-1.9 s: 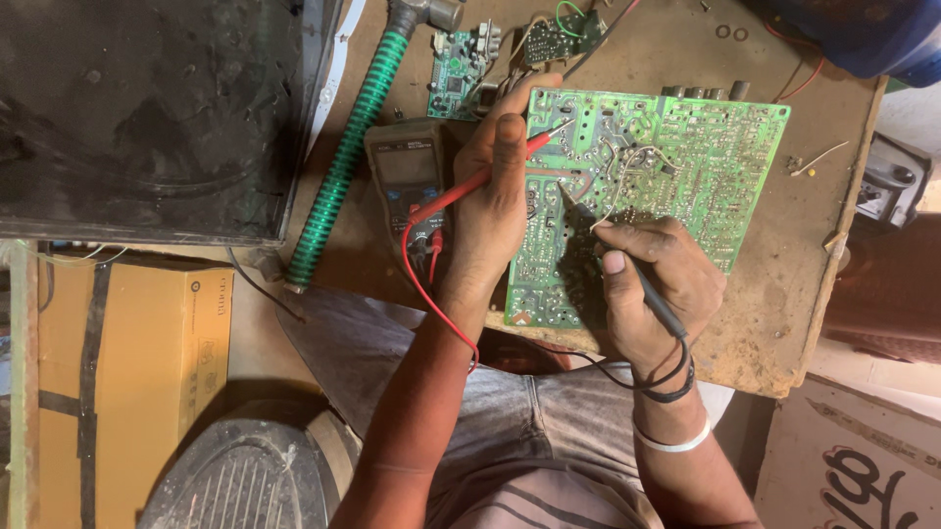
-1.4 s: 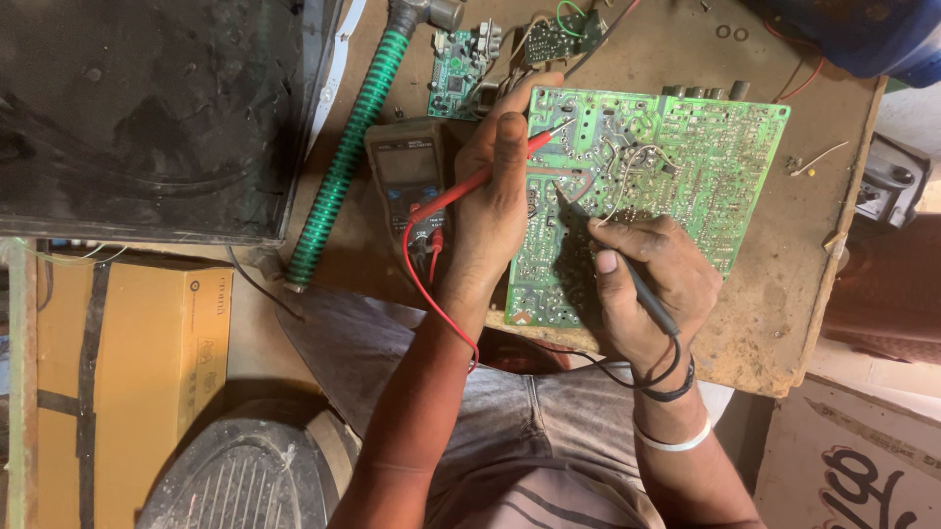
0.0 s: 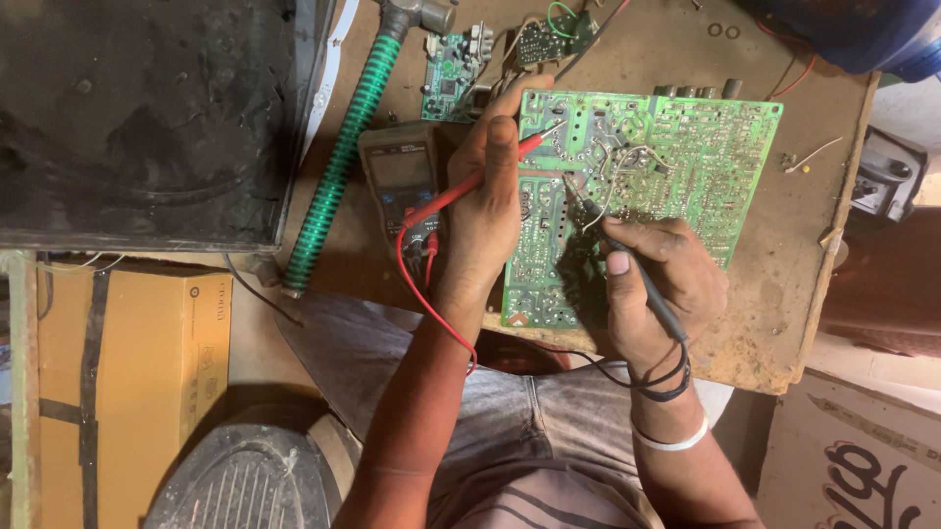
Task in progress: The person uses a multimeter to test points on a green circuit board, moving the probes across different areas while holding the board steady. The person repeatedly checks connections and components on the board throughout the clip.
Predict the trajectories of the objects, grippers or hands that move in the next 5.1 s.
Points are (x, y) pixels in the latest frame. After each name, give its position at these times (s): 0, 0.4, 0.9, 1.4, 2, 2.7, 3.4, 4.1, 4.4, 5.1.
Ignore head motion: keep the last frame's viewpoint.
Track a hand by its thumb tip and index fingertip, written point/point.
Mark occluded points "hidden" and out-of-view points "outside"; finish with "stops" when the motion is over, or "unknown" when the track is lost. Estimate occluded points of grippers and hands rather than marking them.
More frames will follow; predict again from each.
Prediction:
large green circuit board: (634, 209) (649, 208) (614, 188) (586, 189) (619, 217) (638, 221) (623, 207) (617, 204) stops
red multimeter probe: (482, 175) (496, 179) (499, 150) (473, 158) (494, 184) (474, 185) (466, 171) stops
black multimeter probe: (632, 263) (666, 295) (694, 315) (710, 307) (691, 297) (688, 293) (672, 265) (656, 250) (651, 249) (645, 252)
left hand: (500, 123)/(542, 87) (517, 124)/(550, 86) (495, 114)/(538, 72) (457, 120)/(508, 78) (507, 151)/(531, 89) (492, 128)/(534, 91) (482, 120)/(526, 85) stops
right hand: (612, 245)/(618, 225) (637, 268)/(630, 244) (664, 280)/(676, 252) (686, 280)/(692, 221) (656, 274)/(687, 219) (657, 243)/(675, 233) (635, 229)/(651, 213) (622, 207)/(642, 202) (613, 209)/(634, 204) (605, 214)/(627, 209)

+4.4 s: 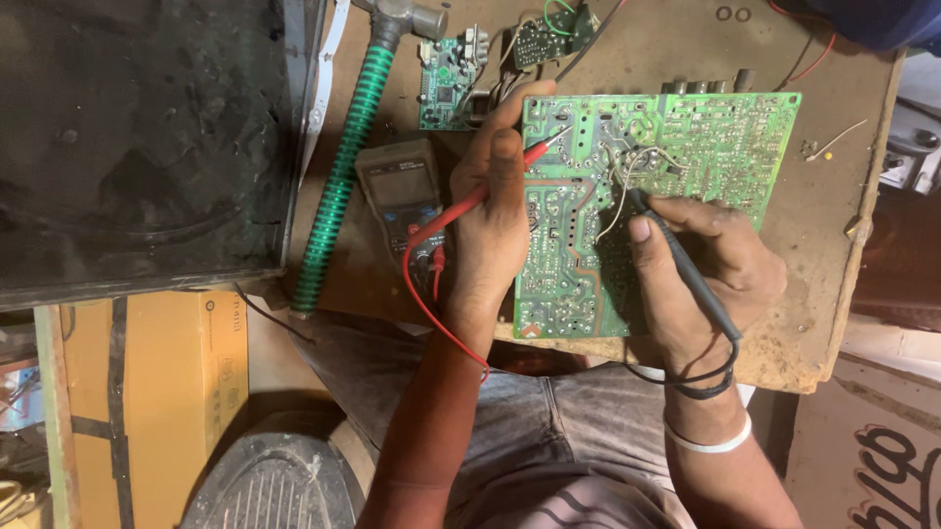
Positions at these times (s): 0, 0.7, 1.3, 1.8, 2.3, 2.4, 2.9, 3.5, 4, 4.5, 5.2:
black multimeter probe: (681, 260) (675, 264) (676, 262) (668, 268) (661, 275) (661, 268) (678, 272) (667, 281) (695, 310) (695, 302) (699, 299)
right hand: (640, 221)/(662, 215) (632, 226)/(654, 220) (637, 222)/(659, 215) (620, 232)/(647, 212) (622, 243)/(647, 224) (621, 237)/(646, 220) (643, 225)/(662, 224) (632, 230)/(656, 224) (662, 250)/(679, 253) (659, 240)/(677, 251) (660, 236)/(676, 250)

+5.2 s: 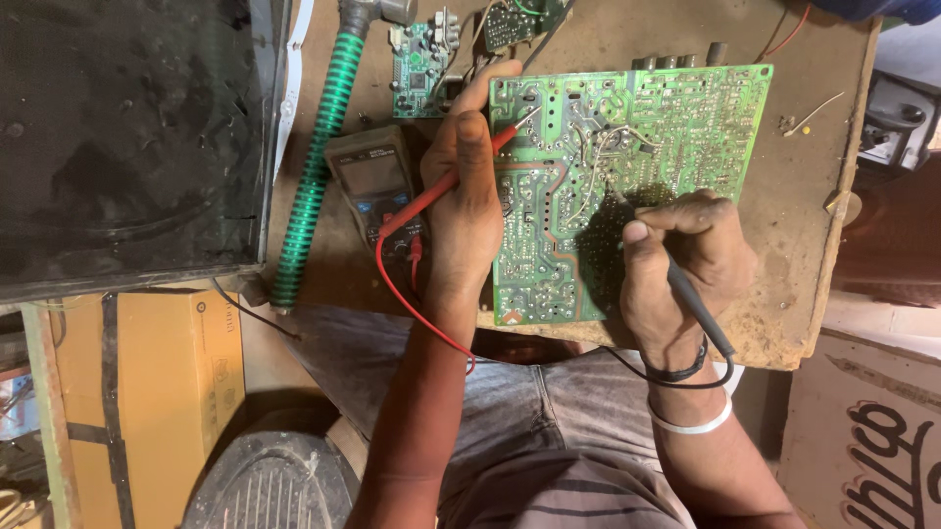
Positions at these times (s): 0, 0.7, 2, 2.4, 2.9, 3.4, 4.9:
black multimeter probe: (676, 276) (678, 280) (684, 283) (678, 283) (681, 279) (678, 276) (635, 291)
right hand: (635, 214)/(653, 228) (634, 218)/(655, 225) (641, 220)/(656, 229) (639, 221)/(655, 227) (644, 218)/(660, 229) (644, 217)/(659, 225) (595, 248)/(633, 251)

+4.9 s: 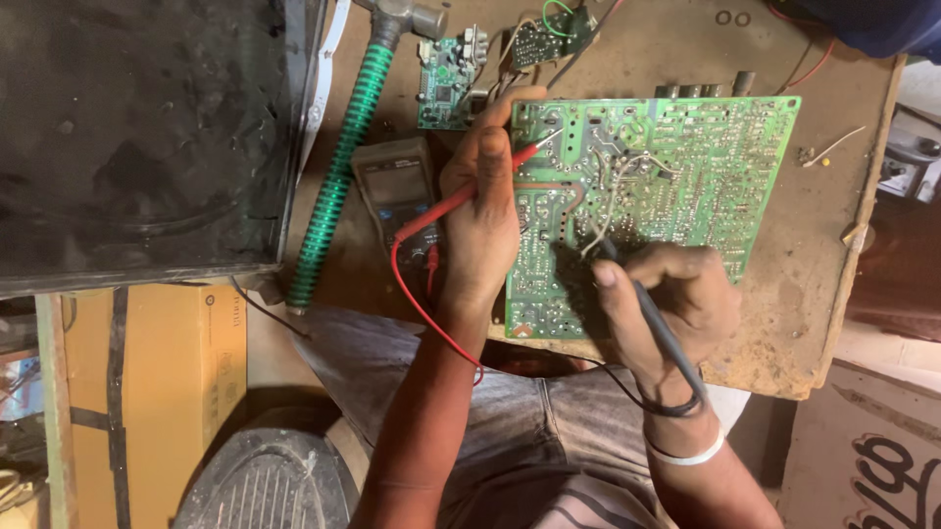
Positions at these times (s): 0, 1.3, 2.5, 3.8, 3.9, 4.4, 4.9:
large green circuit board: (641, 217) (621, 226) (628, 229) (639, 220) stops
black multimeter probe: (647, 310) (619, 255) (625, 260) (632, 254) stops
left hand: (493, 138)/(535, 101) (499, 135)/(534, 95) (504, 138)/(534, 88) (462, 143)/(531, 84) (467, 145)/(531, 89) (491, 131)/(534, 89) (495, 131)/(535, 85)
right hand: (610, 265)/(647, 270) (607, 248)/(613, 224) (611, 244)/(616, 223) (622, 240)/(623, 218) stops

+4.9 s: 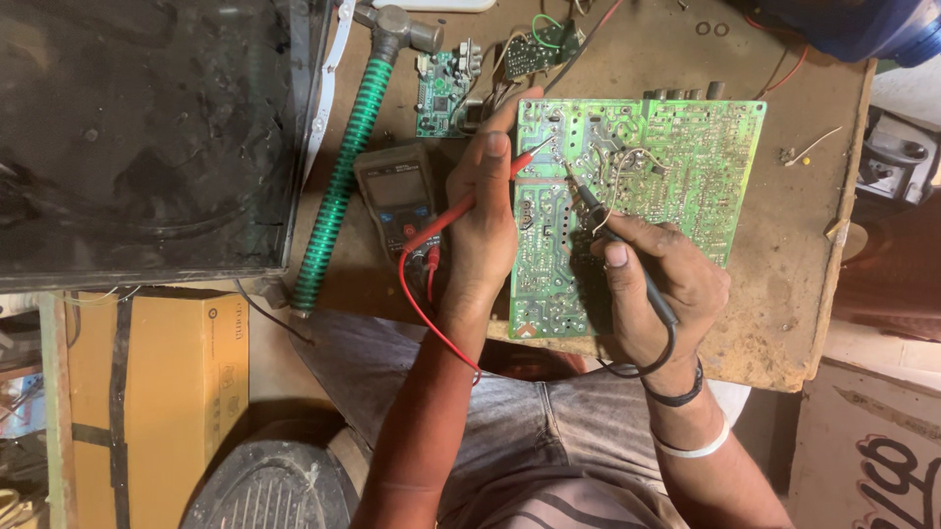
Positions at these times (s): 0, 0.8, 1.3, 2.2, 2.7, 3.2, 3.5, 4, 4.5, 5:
black multimeter probe: (623, 248) (612, 272) (614, 263) (617, 269) (619, 273) (613, 267) (615, 272) (614, 272) (621, 277) (621, 275)
right hand: (614, 239)/(618, 217) (585, 253)/(584, 224) (589, 248)/(591, 215) (591, 253)/(592, 220) (592, 251)/(593, 223) (585, 251)/(592, 213) (587, 250)/(588, 220) (591, 251)/(591, 221) (599, 247)/(599, 224) (600, 247)/(599, 223)

